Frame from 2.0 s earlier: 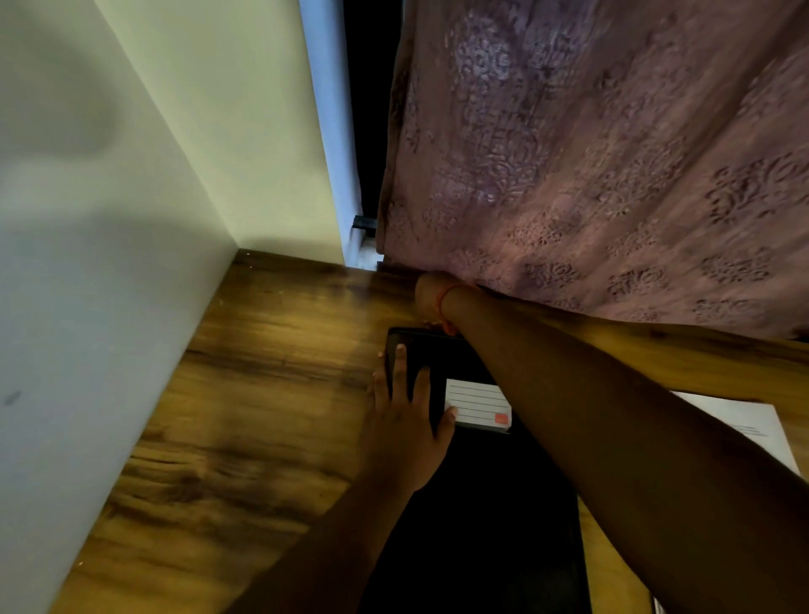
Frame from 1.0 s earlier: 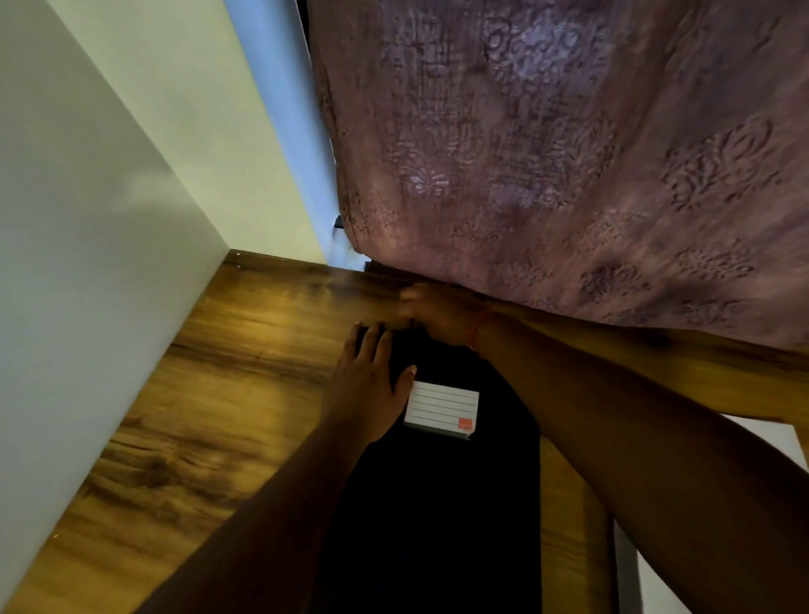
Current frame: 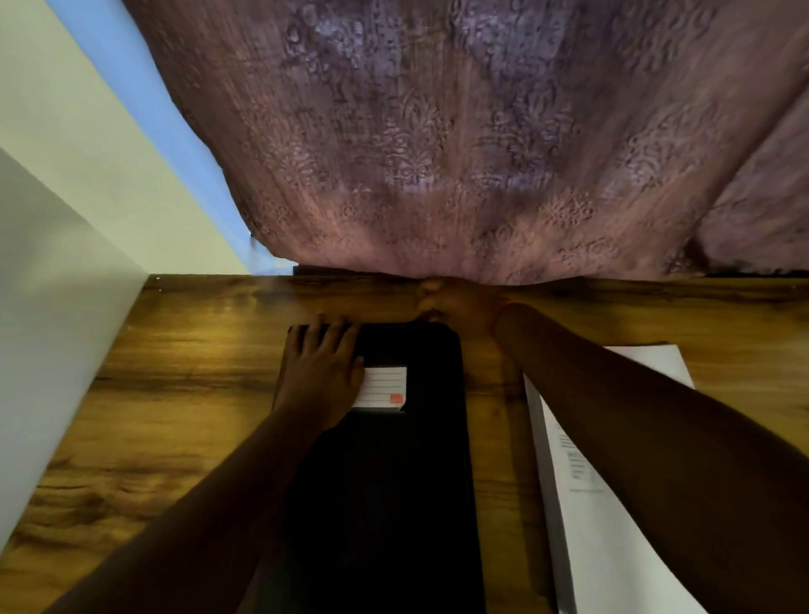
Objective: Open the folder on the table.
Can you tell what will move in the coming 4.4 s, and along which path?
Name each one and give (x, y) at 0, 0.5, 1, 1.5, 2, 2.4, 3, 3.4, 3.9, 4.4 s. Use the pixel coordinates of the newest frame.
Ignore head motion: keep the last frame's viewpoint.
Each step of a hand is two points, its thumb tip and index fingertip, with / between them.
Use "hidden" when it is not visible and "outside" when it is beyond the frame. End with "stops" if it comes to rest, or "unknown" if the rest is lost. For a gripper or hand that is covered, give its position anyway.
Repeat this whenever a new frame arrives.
left hand: (369, 358)/(359, 328) (388, 339)/(376, 329) (381, 337)/(377, 329) stops

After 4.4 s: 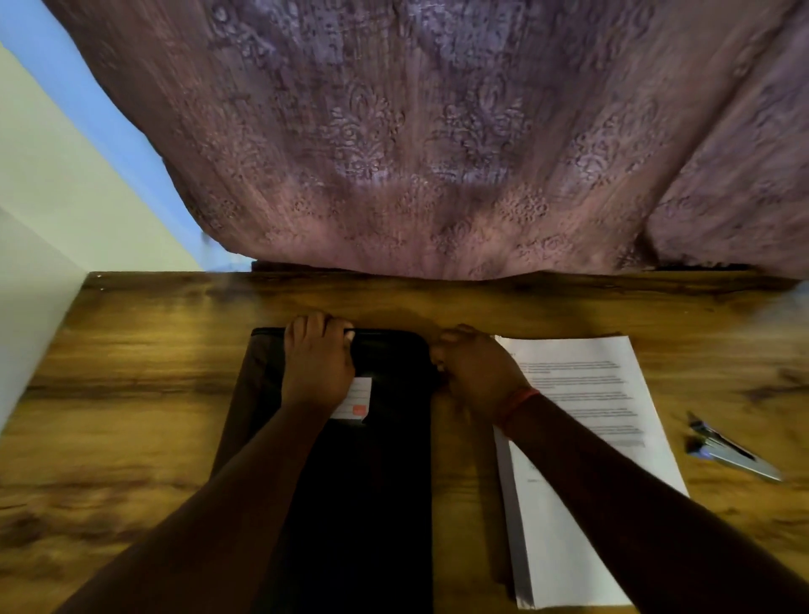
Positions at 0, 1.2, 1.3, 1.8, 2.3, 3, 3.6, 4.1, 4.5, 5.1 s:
black zippered document folder: (326, 471) (330, 486) (329, 482) (326, 481) (320, 492) (320, 487) (316, 503) (309, 516) (299, 520) (296, 538)
left hand: (342, 336)/(341, 329) (420, 348)/(423, 351) (422, 344)/(420, 347) (412, 393)/(413, 362) (409, 418)/(417, 380) (396, 419)/(418, 413) outside/(420, 544) outside/(413, 549) outside/(381, 595) outside/(351, 593)
right hand: (452, 377)/(439, 371) (449, 382)/(439, 366) (447, 398)/(439, 379) (431, 432)/(419, 410) (439, 460)/(432, 451) (443, 496)/(437, 498) (444, 547)/(432, 529) outside outside outside

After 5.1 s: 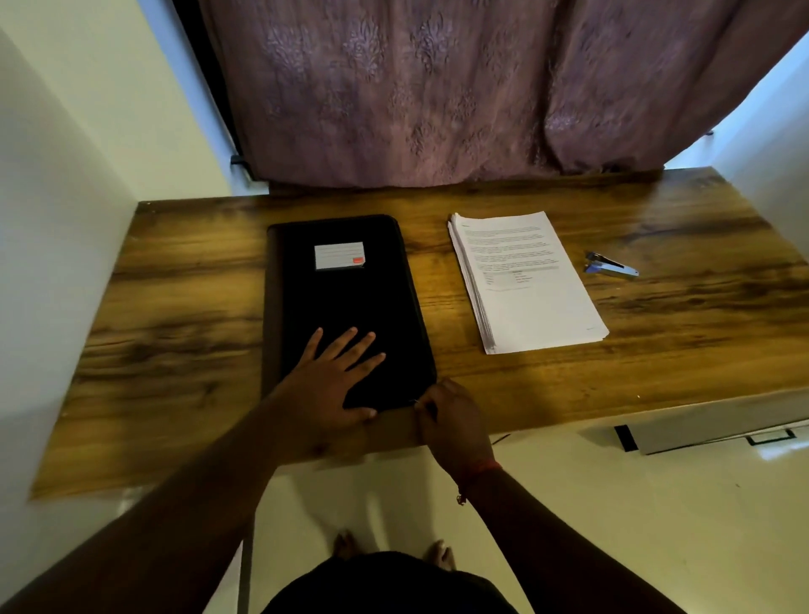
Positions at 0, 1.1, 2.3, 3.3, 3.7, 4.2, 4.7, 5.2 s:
black zippered document folder: (344, 310) (329, 318) (321, 323) (332, 327) (377, 308) (390, 303) (363, 310) (343, 317)
left hand: (376, 407)/(381, 349) (297, 420)/(306, 366) (278, 419)/(299, 368) (281, 392)/(270, 350) (329, 362)/(310, 323) (331, 364)/(317, 328) (297, 340)/(295, 308) (283, 303)/(291, 270)
right hand: (422, 404)/(419, 408) (387, 422)/(381, 424) (293, 439)/(289, 433) (415, 383)/(427, 381) (439, 346)/(457, 326) (439, 353)/(448, 337) (404, 372)/(407, 361) (316, 408)/(321, 410)

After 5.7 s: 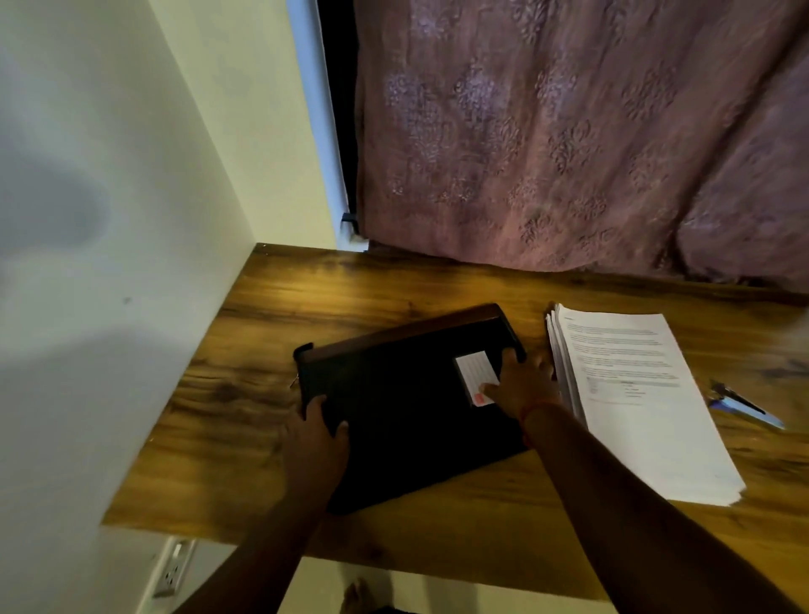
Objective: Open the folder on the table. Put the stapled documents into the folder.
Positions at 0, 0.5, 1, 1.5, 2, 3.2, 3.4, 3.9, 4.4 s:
black zippered document folder: (411, 399) (409, 419) (406, 415) (402, 419) (448, 382) (460, 403) (462, 404) (470, 416) (431, 429)
left hand: (342, 424)/(321, 399) (327, 402)/(323, 367) (339, 417)/(300, 402) (278, 420)/(265, 418) (352, 438)/(325, 423) (335, 474)/(282, 471) (349, 465)/(312, 459) (363, 429)/(350, 405) (331, 451)/(314, 420)
right hand: (481, 389)/(507, 352) (476, 463)/(500, 416) (439, 528)/(453, 452) (439, 503)/(435, 473) (541, 312)/(530, 305) (619, 417)/(615, 410) (622, 449)/(615, 462) (478, 595)/(476, 567) (487, 574)/(490, 545)

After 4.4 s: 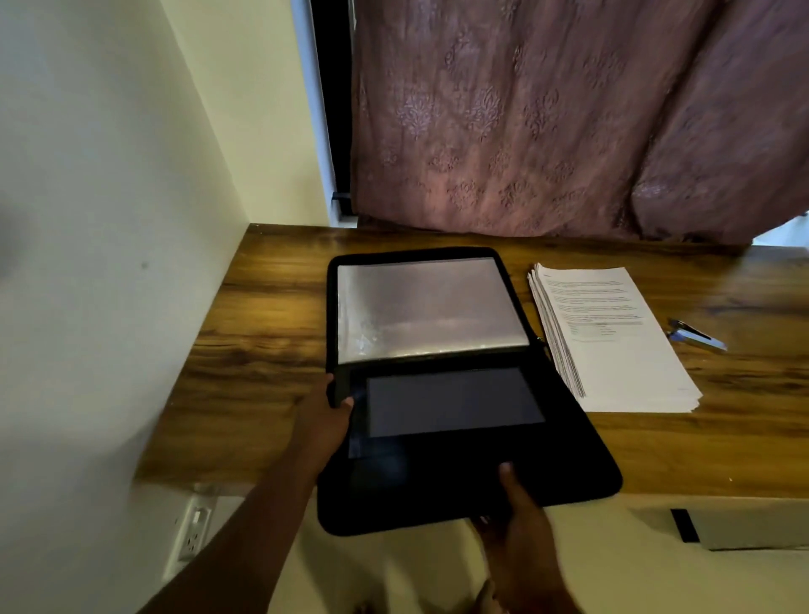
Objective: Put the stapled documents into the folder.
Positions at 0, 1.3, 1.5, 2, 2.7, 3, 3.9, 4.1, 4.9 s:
black zippered document folder: (440, 366) (421, 366) (426, 362) (436, 363) (429, 365) (430, 365) (434, 365) (434, 366) (425, 364)
left hand: (349, 397)/(328, 374) (391, 381)/(359, 355) (416, 399)/(375, 367) (434, 395)/(390, 366) (416, 381)/(392, 362) (380, 350)/(362, 337) (346, 309)/(346, 318) (354, 320)/(349, 316) (369, 331)/(351, 306)
right hand: (502, 470)/(499, 454) (516, 369)/(516, 361) (517, 351)/(517, 344) (519, 322)/(522, 318) (527, 323)/(519, 315) (513, 319)/(519, 310) (515, 319)/(518, 308) (516, 320)/(518, 309) (509, 356)/(542, 337)

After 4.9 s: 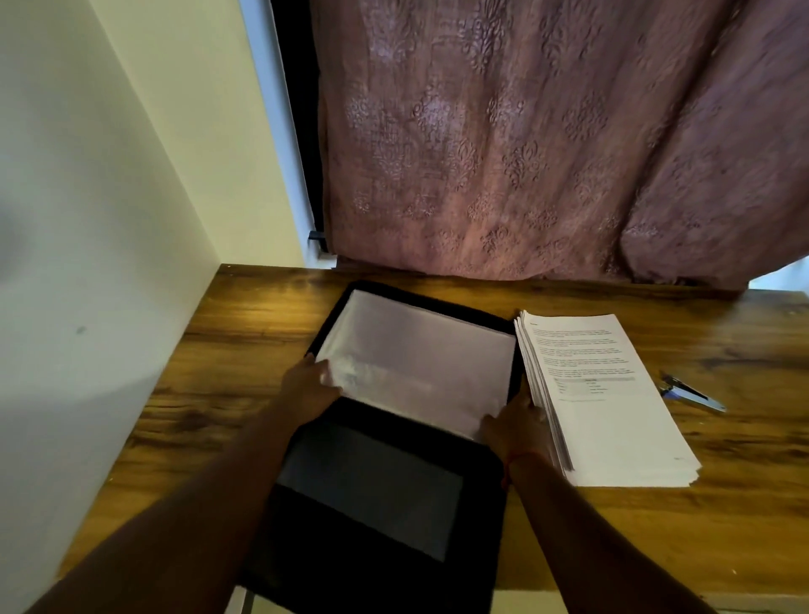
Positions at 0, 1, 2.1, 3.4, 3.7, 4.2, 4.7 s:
black zippered document folder: (398, 427) (365, 408) (337, 376) (352, 401) (365, 405) (375, 411) (377, 411)
left hand: (338, 389)/(321, 360) (408, 437)/(366, 401) (375, 391)/(347, 352) (326, 488)/(301, 472) (307, 459)/(293, 443) (296, 467)/(277, 442) (310, 482)/(277, 439)
right hand: (489, 419)/(525, 396) (453, 408)/(462, 395) (371, 474)/(404, 433) (445, 395)/(473, 349) (453, 450)/(498, 416) (457, 494)/(516, 480) (487, 511)/(510, 476)

